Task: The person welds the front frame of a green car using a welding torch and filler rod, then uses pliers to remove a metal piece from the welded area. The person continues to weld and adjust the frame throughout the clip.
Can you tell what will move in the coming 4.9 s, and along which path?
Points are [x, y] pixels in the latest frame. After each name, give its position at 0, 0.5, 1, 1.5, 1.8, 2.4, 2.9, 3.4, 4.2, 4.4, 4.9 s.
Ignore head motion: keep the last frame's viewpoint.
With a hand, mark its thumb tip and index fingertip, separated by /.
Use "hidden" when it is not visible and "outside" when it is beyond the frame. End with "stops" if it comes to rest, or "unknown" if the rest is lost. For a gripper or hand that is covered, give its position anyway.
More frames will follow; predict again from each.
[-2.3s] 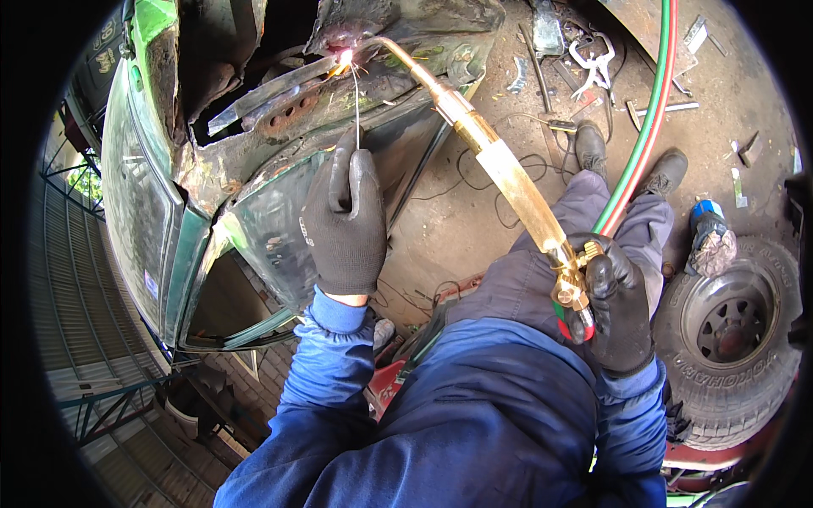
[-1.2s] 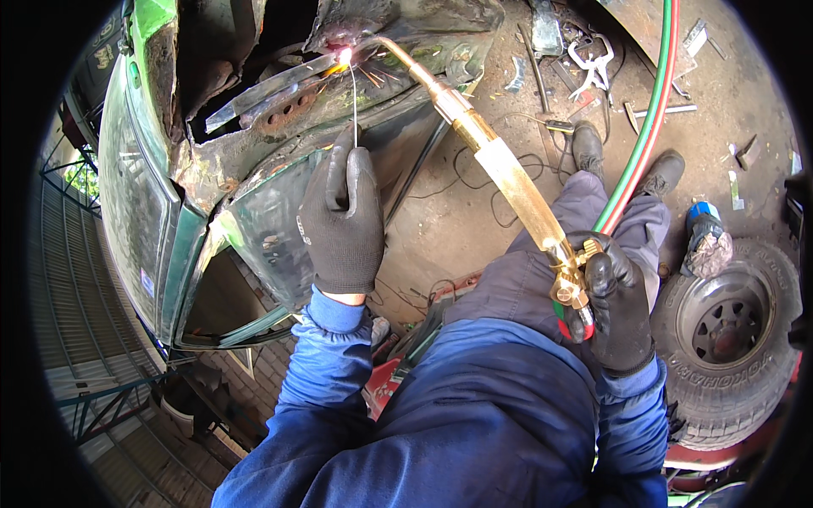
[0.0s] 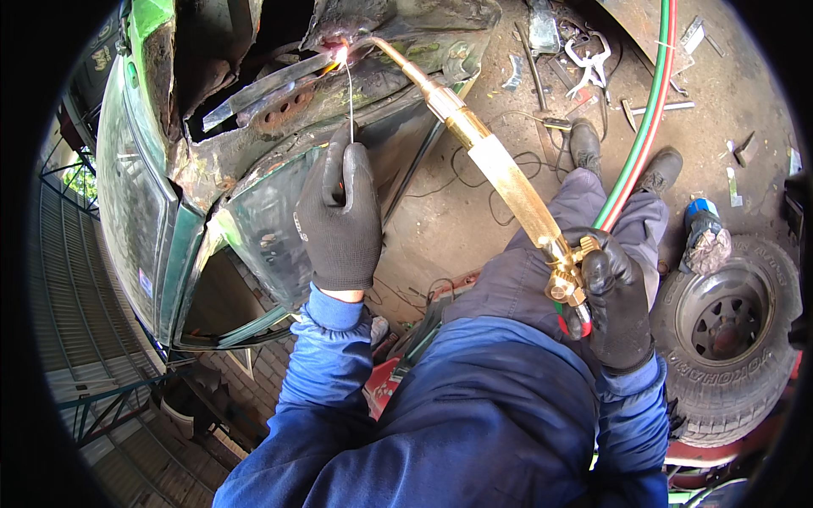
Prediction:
brass welding torch: [489, 157] [489, 158] [489, 159] [489, 158] [489, 158] [488, 158] [485, 161] [610, 207] hidden hidden hidden
thin metal filler rod: [351, 104] [351, 105] [350, 104] [350, 103] [349, 104] [351, 104] [347, 107] [443, 175] [572, 219] [567, 185] [566, 129]
left hand: [355, 157]/[347, 134] [355, 155]/[347, 132] [355, 154]/[346, 130] [356, 150]/[347, 128] [356, 151]/[346, 129] [357, 151]/[346, 130] [354, 161]/[344, 138] [435, 244]/[430, 205] [588, 262]/[571, 225] [591, 253]/[576, 216] [612, 180]/[596, 153]
right hand: [594, 250]/[560, 246] [596, 251]/[560, 246] [597, 249]/[561, 246] [598, 250]/[564, 245] [598, 252]/[564, 247] [599, 250]/[563, 250] [595, 251]/[561, 251] [690, 389]/[671, 330] unknown

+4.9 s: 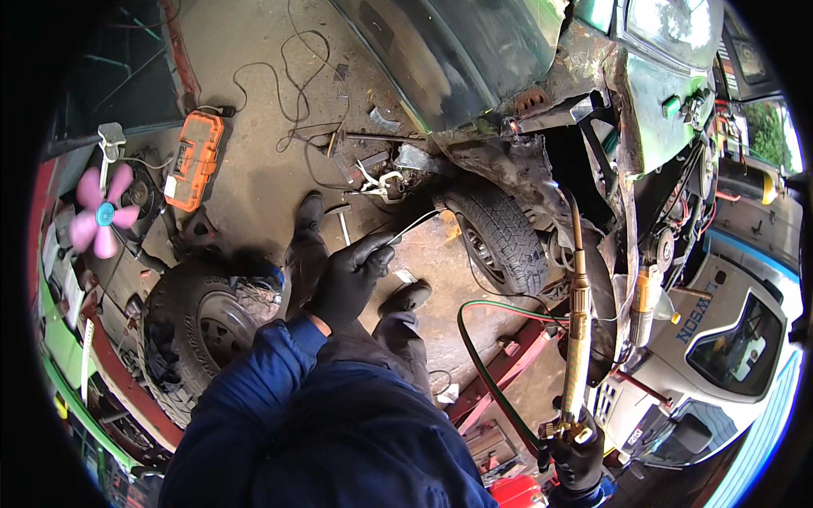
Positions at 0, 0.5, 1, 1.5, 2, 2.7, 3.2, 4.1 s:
brass welding torch: [579, 330] [625, 295] [653, 228] [634, 208] [621, 204] [624, 205] [633, 205] [625, 202]
thin metal filler rod: [412, 226] [452, 211] [477, 171] [487, 156] stops
left hand: [388, 255]/[391, 238] [439, 243]/[446, 227] [471, 206]/[477, 191] [483, 193]/[489, 175] [489, 185]/[493, 168] stops
right hand: [544, 437]/[557, 404] [617, 422]/[636, 360] [656, 356]/[677, 301] [656, 322]/[668, 279] [645, 313]/[667, 271] [653, 309]/[662, 272] [658, 309]/[667, 269] [654, 309]/[666, 278]

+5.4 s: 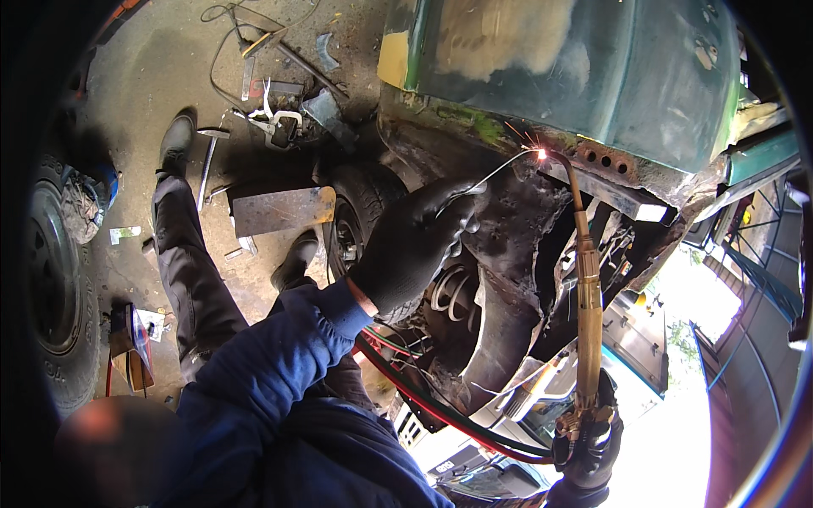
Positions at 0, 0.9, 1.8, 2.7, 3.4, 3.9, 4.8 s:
brass welding torch: [589, 298] [591, 299] [589, 299] [593, 314] [508, 330] [502, 311] [504, 304]
thin metal filler rod: [494, 171] [494, 169] [492, 170] [493, 169] [482, 242] [539, 284] [545, 272]
left hand: [473, 209]/[481, 189] [468, 211]/[475, 188] [464, 212]/[470, 189] [466, 211]/[473, 188] [467, 299]/[464, 284] [506, 350]/[515, 276] [512, 328]/[529, 262]
right hand: [606, 419]/[601, 375] [611, 415]/[604, 375] [606, 414]/[599, 373] [566, 431]/[591, 392] [505, 438]/[529, 405] [488, 431]/[517, 393] [493, 418]/[523, 379]

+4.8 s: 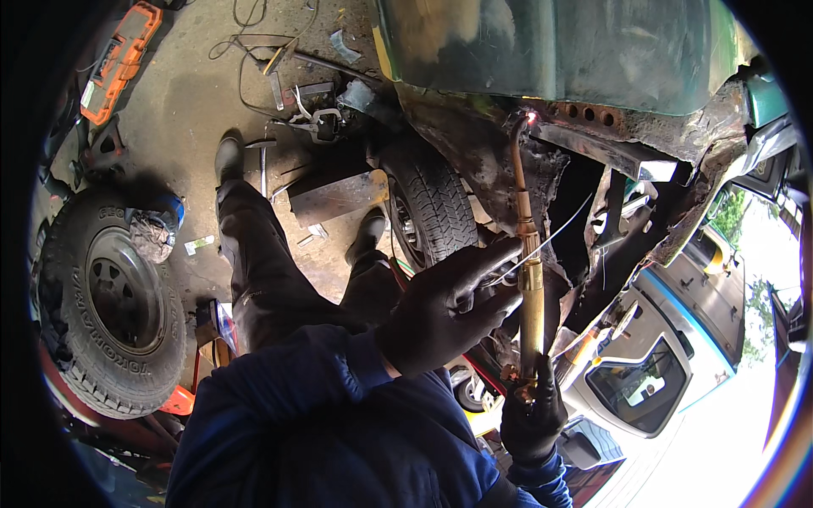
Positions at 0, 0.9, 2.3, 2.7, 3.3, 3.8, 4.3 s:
brass welding torch: [531, 273] [531, 274] [504, 290] [443, 310] [455, 339] [448, 341] [461, 330]
thin metal filler rod: [544, 244] [542, 243] [524, 253] [436, 223] [379, 266] [395, 252] [453, 249]
left hand: [511, 302]/[522, 235] [508, 305]/[517, 236] [471, 313]/[491, 252] [364, 319]/[395, 250] [373, 325]/[375, 267] [372, 328]/[367, 288] [412, 328]/[434, 276]
right hand: [518, 388]/[544, 352] [514, 403]/[542, 359] [492, 407]/[524, 369] [434, 441]/[471, 408] [454, 425]/[472, 398] [450, 419]/[460, 394] [470, 430]/[450, 387]

